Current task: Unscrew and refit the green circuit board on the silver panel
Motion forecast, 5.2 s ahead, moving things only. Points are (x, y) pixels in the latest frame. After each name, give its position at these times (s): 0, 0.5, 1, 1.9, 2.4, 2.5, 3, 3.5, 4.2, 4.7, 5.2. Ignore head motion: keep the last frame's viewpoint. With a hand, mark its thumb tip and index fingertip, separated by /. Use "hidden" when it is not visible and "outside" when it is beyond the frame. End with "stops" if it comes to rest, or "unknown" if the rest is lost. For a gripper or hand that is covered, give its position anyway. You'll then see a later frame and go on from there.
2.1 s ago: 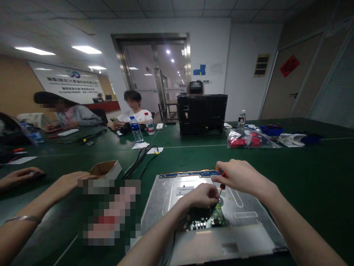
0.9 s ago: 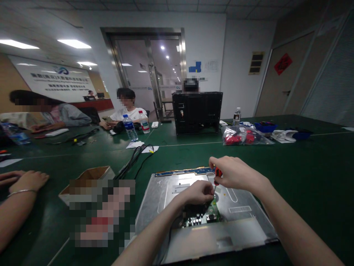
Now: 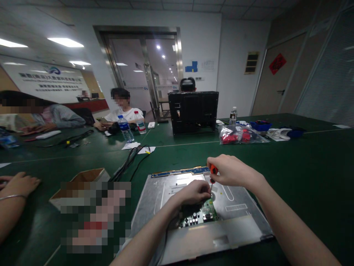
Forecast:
right hand: (213, 175)/(210, 171) (212, 175)/(212, 170) (213, 174)/(210, 171) (213, 175)/(211, 170) (212, 178)/(210, 171) (214, 177)/(210, 172) (207, 175)/(211, 171) (206, 175)/(213, 170) (206, 178)/(213, 172) (208, 176)/(209, 171) (204, 175)/(213, 176)

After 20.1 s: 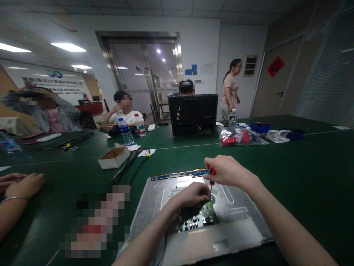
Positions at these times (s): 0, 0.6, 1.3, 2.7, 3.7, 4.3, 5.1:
orange and black screwdriver: (212, 180) (213, 178) (217, 173) (226, 181) (230, 179) (236, 202) (233, 202)
left hand: (208, 200)/(209, 200) (208, 198)/(210, 198) (177, 179)/(177, 180) (213, 223)/(219, 221) (213, 227)/(221, 225) (212, 229)/(219, 224) (215, 226)/(220, 223)
right hand: (208, 177)/(210, 172) (211, 175)/(212, 169) (212, 168)/(216, 165) (231, 172)/(233, 178) (236, 168)/(239, 176) (234, 182)/(243, 188) (233, 184)/(240, 191)

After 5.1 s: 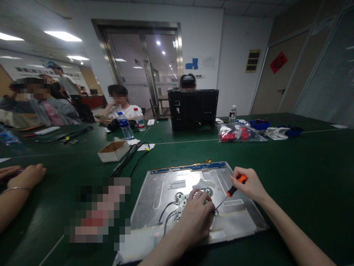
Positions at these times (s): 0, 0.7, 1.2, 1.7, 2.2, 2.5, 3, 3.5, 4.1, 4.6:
orange and black screwdriver: (229, 194) (229, 195) (230, 194) (230, 195) (229, 195) (226, 194) (215, 192) stops
left hand: (211, 216)/(217, 214) (211, 215)/(215, 214) (211, 215)/(214, 213) (211, 215)/(215, 214) (211, 212)/(214, 213) stops
right hand: (230, 178)/(237, 185) (230, 177)/(237, 185) (230, 178)/(238, 185) (231, 178)/(238, 186) (230, 179)/(237, 187) (225, 180)/(232, 186) (211, 193)/(212, 185) (211, 188)/(211, 182) (217, 190)/(212, 184) (218, 188)/(213, 184)

